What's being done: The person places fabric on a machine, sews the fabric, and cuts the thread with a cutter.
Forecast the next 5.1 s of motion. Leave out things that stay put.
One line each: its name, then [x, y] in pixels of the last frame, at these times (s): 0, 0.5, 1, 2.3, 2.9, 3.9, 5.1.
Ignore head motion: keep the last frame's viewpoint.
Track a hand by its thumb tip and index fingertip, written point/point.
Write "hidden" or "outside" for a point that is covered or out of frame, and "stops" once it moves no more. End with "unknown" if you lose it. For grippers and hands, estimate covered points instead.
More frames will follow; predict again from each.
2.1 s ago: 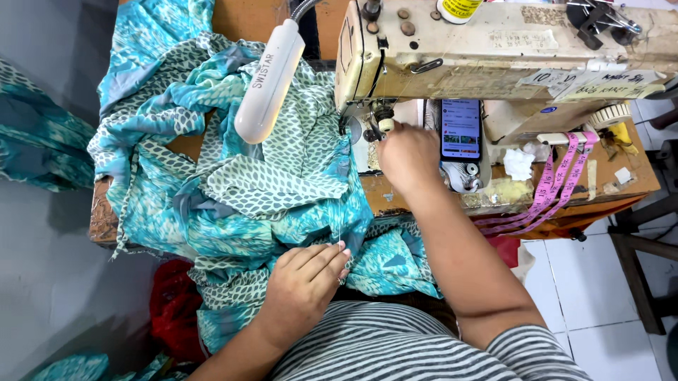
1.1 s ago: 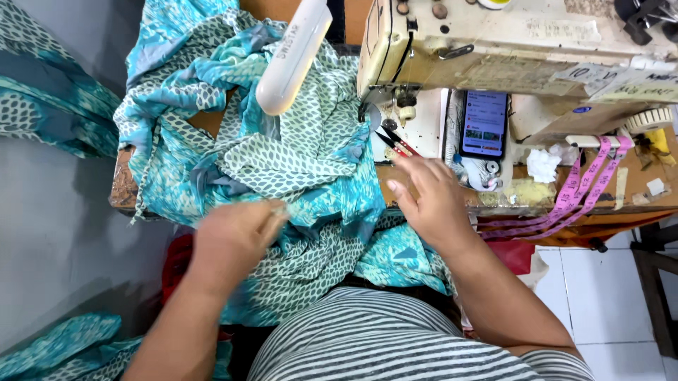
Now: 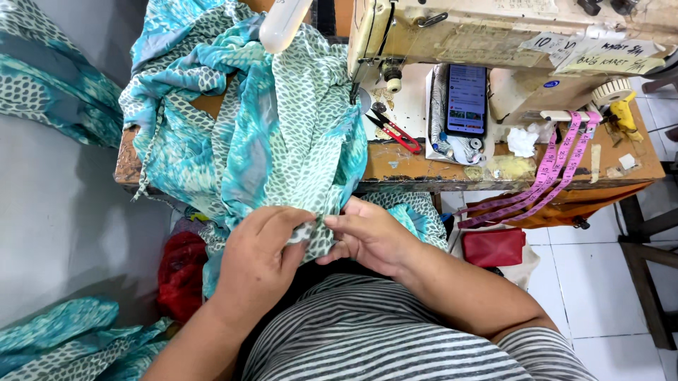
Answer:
teal patterned fabric garment: [260, 132] [257, 133] [255, 127] [258, 126] [258, 126] [261, 124] [275, 138]
left hand: [304, 232]/[312, 216] [287, 225]/[290, 193] [290, 202]/[297, 174] [315, 221]/[318, 174] [314, 220]/[318, 169] [326, 210]/[327, 178] [389, 281]/[389, 276]
right hand: [325, 220]/[312, 207] [349, 241]/[356, 196] [342, 205]/[332, 205] [326, 196]/[325, 197] [339, 195]/[327, 184] [340, 202]/[340, 198] [377, 173]/[373, 172]

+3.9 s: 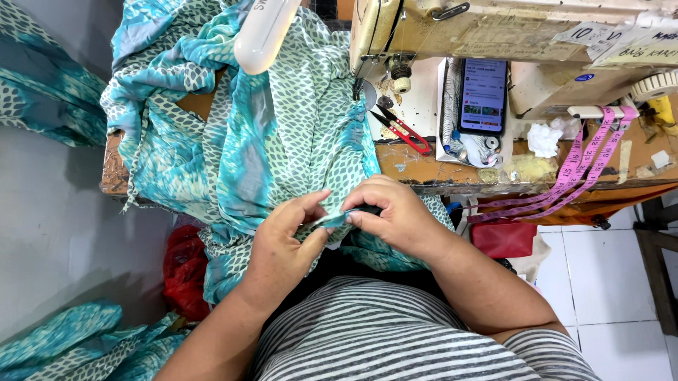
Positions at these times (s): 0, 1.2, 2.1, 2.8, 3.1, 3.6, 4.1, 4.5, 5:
teal patterned fabric garment: [254, 132] [271, 146] [263, 92] [270, 96] [273, 97] [277, 98] [253, 83] stops
left hand: [328, 226]/[328, 192] [396, 303]/[395, 296] [355, 151]/[356, 148] [347, 151]/[353, 150] [346, 151]/[354, 151] [345, 148]/[351, 146] [343, 145]/[351, 144] [341, 144]/[352, 141] [340, 129]/[347, 128]
right hand: [343, 217]/[343, 211] [384, 180]/[380, 178] [376, 179]/[367, 178] [385, 128]/[366, 109] [379, 134]/[365, 117] [376, 132]/[363, 114] [378, 128]/[365, 108] stops

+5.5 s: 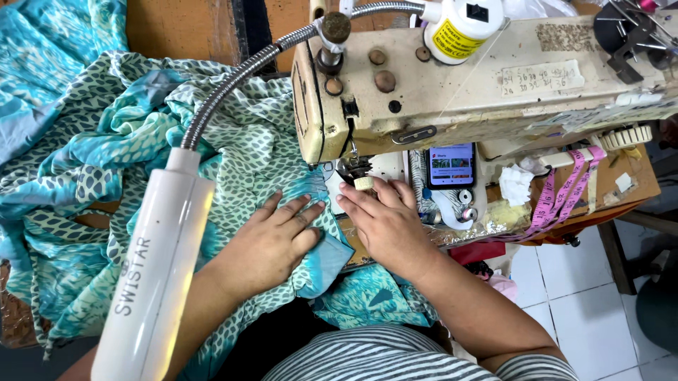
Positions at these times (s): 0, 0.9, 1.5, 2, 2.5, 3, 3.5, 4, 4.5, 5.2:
teal patterned fabric garment: [217, 190] [173, 172] [223, 183] [218, 176] [181, 166] [172, 159] [211, 202] [213, 212] [212, 189] [167, 169]
left hand: [313, 244]/[316, 233] [305, 229]/[307, 220] [311, 240]/[313, 230] [303, 234]/[305, 227] [298, 222]/[301, 217] [292, 201]/[294, 197] [315, 306]/[324, 300] [334, 306]/[341, 301] [329, 239]/[325, 226] [303, 210]/[307, 196]
right hand: [353, 216]/[340, 198] [341, 204]/[316, 185] [346, 219]/[325, 201] [347, 209]/[322, 195] [349, 204]/[323, 186] [343, 198]/[323, 176] [327, 289]/[327, 273] [348, 226]/[334, 214] [332, 219]/[333, 216] [328, 199]/[324, 192]

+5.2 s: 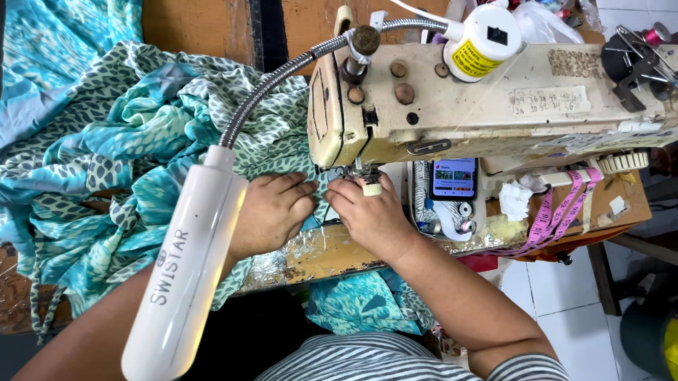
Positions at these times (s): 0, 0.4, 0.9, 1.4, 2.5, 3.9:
teal patterned fabric garment: [180, 164] [179, 158] [144, 165] [208, 171] [199, 180] [199, 180]
red thread snips: [404, 230] [404, 230] [404, 230] [404, 230] [404, 230] [370, 218]
left hand: [310, 213]/[314, 199] [306, 200]/[310, 188] [328, 203]/[320, 204] [310, 234]/[308, 248] [316, 171]/[319, 179] [333, 233]/[319, 230]
right hand: [334, 203]/[330, 196] [335, 195]/[329, 187] [333, 195]/[325, 180] [337, 194]/[327, 183] [343, 266]/[335, 257] [381, 221]/[369, 202]

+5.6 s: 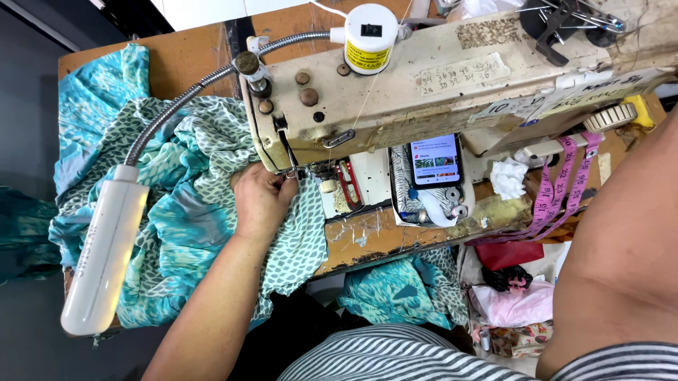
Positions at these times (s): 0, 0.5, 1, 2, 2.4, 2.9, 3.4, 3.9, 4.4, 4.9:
teal patterned fabric garment: [191, 201] [191, 201] [191, 201] [199, 202] [195, 205] [198, 197] [195, 212] [208, 206] [206, 187] [209, 182]
left hand: [292, 180]/[278, 188] [295, 175]/[282, 184] [297, 181]/[284, 186] [307, 211]/[302, 196] [307, 252]/[304, 225] [299, 202]/[279, 161] [306, 258]/[288, 205] [303, 210]/[288, 168] [308, 187]/[290, 154] [310, 195]/[287, 156]

